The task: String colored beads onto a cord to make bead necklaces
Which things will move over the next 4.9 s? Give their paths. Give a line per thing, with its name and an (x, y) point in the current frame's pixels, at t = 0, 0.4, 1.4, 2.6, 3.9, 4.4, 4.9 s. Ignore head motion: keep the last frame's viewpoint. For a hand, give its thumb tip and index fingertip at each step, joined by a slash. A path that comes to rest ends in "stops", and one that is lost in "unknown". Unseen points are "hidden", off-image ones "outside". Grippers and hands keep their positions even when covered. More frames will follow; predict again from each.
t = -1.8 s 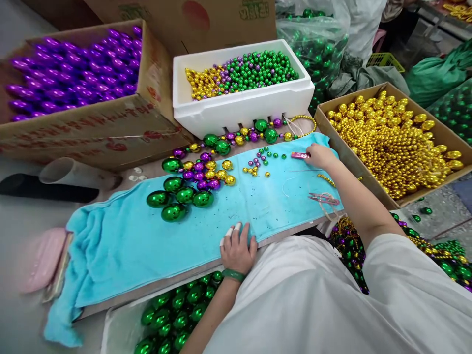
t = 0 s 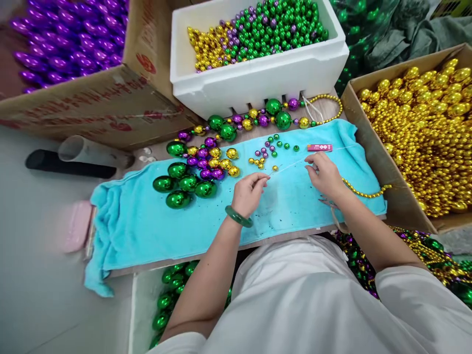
thin white cord: (295, 164) (320, 165) (309, 175) (309, 177) (312, 174) stops
long beading needle: hidden (262, 171) (231, 191) (245, 199) (231, 213) stops
left hand: (265, 179)/(269, 179) (259, 186)/(262, 184) (235, 193)/(237, 192) (259, 219)/(264, 218) (242, 207)/(247, 202) stops
right hand: (308, 167)/(302, 163) (272, 184)/(268, 181) (255, 206)/(250, 208) (245, 201)/(249, 201) (247, 201)/(252, 204) stops

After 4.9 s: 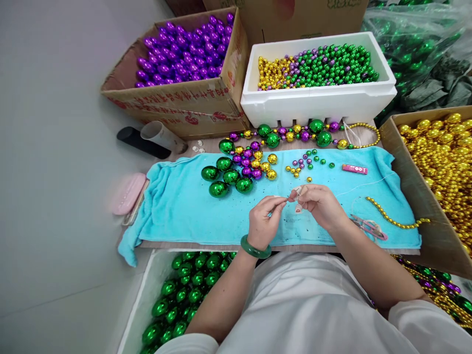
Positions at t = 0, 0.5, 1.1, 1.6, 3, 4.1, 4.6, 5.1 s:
thin white cord: (358, 187) (358, 187) (357, 188) (323, 190) (341, 184) (358, 179) (359, 180) (364, 180)
long beading needle: (276, 207) (278, 207) (282, 201) (251, 206) (343, 161) (325, 186) (322, 186) (317, 182)
small green bead: hidden hidden hidden hidden hidden (297, 155) (311, 170) (325, 186)
left hand: (284, 204)/(289, 202) (285, 205)/(291, 202) (282, 206)/(289, 198) (271, 202)/(277, 199) (312, 162)/(315, 157) (296, 154)/(297, 152) (305, 166)/(297, 152) (257, 172)/(254, 169)
right hand: (300, 200)/(303, 203) (298, 195)/(303, 200) (303, 191)/(303, 196) (365, 159)/(367, 162) (351, 180)/(347, 179) (338, 198)/(333, 199) (336, 199)/(332, 200) (329, 192)/(327, 192)

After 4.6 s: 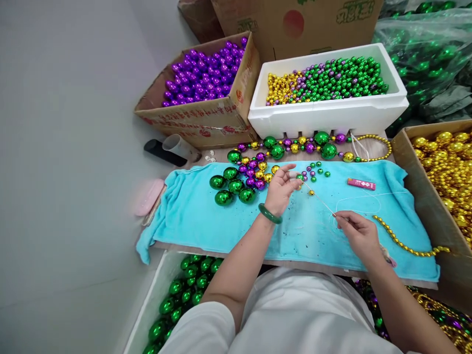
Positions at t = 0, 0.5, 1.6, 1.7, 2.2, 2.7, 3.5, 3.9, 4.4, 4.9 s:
long beading needle: (322, 203) (316, 198) (299, 202) (299, 202) (304, 202) stops
small green bead: (310, 186) (324, 202) (310, 212) (311, 212) (313, 211) (316, 209) stops
medium purple bead: hidden (259, 186) (266, 177) (268, 177) (282, 184) (286, 185) (288, 187) (287, 188) stops
left hand: (303, 182)/(296, 167) (259, 183)/(257, 181) (260, 174)/(266, 174) (263, 175)/(267, 173) (280, 186)/(281, 175) (287, 191)/(285, 176) (289, 193)/(287, 178) (288, 194)/(287, 180) (290, 200)/(288, 182) (285, 197)/(287, 182)
right hand: (336, 218)/(332, 218) (328, 210)/(327, 209) (317, 218)/(314, 219) (317, 219)/(314, 218) (319, 216)/(316, 217) stops

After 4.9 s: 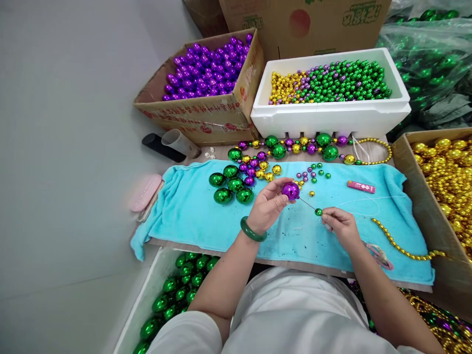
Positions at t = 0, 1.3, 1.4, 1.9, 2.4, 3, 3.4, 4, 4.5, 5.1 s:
thin white cord: (366, 201) (367, 200) (367, 200) (367, 199) (371, 201) (366, 202) (364, 201) (363, 202) (361, 204) (356, 206)
long beading needle: (307, 204) (306, 201) (305, 202) (304, 204) (320, 189) (312, 195) (309, 195) (302, 200) (294, 198) (290, 201)
small green bead: (319, 211) (319, 209) (318, 210) (315, 212) (335, 204) (330, 210) (326, 209) (318, 213) (313, 213) (309, 216)
medium purple bead: (291, 192) (287, 192) (285, 193) (287, 195) (327, 195) (320, 202) (317, 201) (309, 206) (305, 207) (300, 208)
small gold bead: hidden hidden hidden hidden hidden (294, 178) (288, 180) (297, 196) (298, 202) (292, 201)
large green bead: (244, 196) (244, 196) (244, 196) (244, 196) (244, 196) (244, 196) (244, 196) (244, 196) (244, 194) (270, 194)
left hand: (289, 198)/(291, 182) (285, 198)/(286, 181) (283, 198)/(285, 183) (285, 201)/(290, 186) (306, 196)/(310, 193) (291, 178)/(293, 175) (286, 180)/(287, 175) (299, 200)/(290, 178) (250, 195)/(238, 188) (280, 199)/(272, 186)
right hand: (322, 216)/(321, 218) (324, 213)/(322, 214) (323, 214)/(321, 216) (319, 216)/(318, 218) (337, 210)/(336, 212) (335, 216)/(333, 216) (332, 214)/(329, 215) (320, 217)/(322, 218) (314, 217)/(314, 217) (312, 222)/(313, 222)

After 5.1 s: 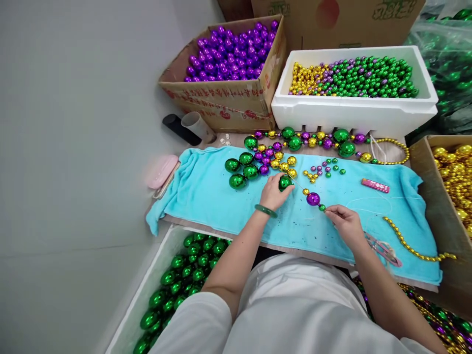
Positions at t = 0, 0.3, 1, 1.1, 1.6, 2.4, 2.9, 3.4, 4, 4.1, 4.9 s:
thin white cord: (372, 201) (372, 201) (372, 200) (372, 200) (372, 200) (373, 199) (374, 200) (372, 201) (371, 210) stops
long beading needle: (305, 191) (306, 193) (302, 193) (303, 194) (304, 196) (308, 201) (308, 202) (306, 202) (306, 195) (306, 195) (308, 198)
small green bead: (322, 207) (326, 211) (324, 210) (325, 210) (321, 209) (321, 211) (321, 211) (319, 211) (325, 223) stops
medium purple bead: (313, 199) (316, 202) (314, 202) (314, 202) (310, 201) (315, 205) (313, 206) (311, 206) (317, 217) (315, 219) (314, 221)
small gold bead: (306, 192) (308, 195) (305, 195) (306, 196) (302, 194) (309, 200) (307, 201) (305, 201) (318, 210) stops
large green bead: (285, 183) (282, 179) (278, 177) (277, 176) (288, 183) (292, 188) (291, 189) (289, 187) (280, 177) (281, 178) (283, 186)
left hand: (294, 188)/(286, 175) (286, 183)/(281, 172) (285, 186)/(276, 168) (286, 187)/(276, 167) (294, 190)/(282, 169) (295, 192)/(291, 173) (290, 191)/(291, 176) (285, 184)/(289, 176) (276, 174)/(281, 164) (277, 176)/(279, 164) (284, 194)/(283, 172)
right hand: (325, 212)/(326, 213) (331, 216)/(330, 217) (329, 214)/(327, 216) (329, 214)/(328, 216) (326, 213)/(324, 215) (323, 214)/(322, 205) (322, 215)/(320, 207) (320, 217)/(315, 204) (314, 202)/(311, 200) (315, 203)/(311, 201) (317, 208)/(314, 206)

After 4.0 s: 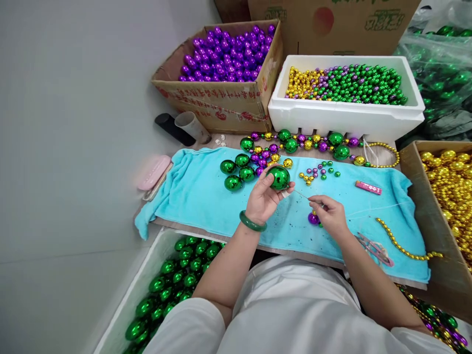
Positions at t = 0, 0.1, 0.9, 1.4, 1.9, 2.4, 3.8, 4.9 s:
thin white cord: (365, 210) (366, 213) (367, 213) (370, 213) (366, 210) (368, 210) (389, 205) (386, 207)
long beading needle: (302, 196) (302, 196) (305, 199) (307, 200) (301, 200) (304, 186) (326, 189) (321, 189)
large green bead: (278, 178) (278, 179) (283, 187) (284, 189) (300, 199) (303, 207) (324, 209) (322, 209)
small light purple bead: hidden hidden hidden hidden hidden hidden (303, 157) (306, 169)
left hand: (273, 175)/(279, 165) (275, 177)/(277, 165) (282, 195)/(281, 174) (283, 197)/(283, 175) (294, 196)/(302, 187) (298, 179)/(304, 178) (300, 156)/(304, 154) (309, 167)/(303, 157)
right hand: (310, 203)/(307, 201) (311, 204)/(308, 202) (313, 209)/(311, 207) (314, 209)/(312, 208) (310, 207)/(309, 208) (305, 200)/(302, 192) (338, 204)/(334, 204) (332, 203)/(327, 203)

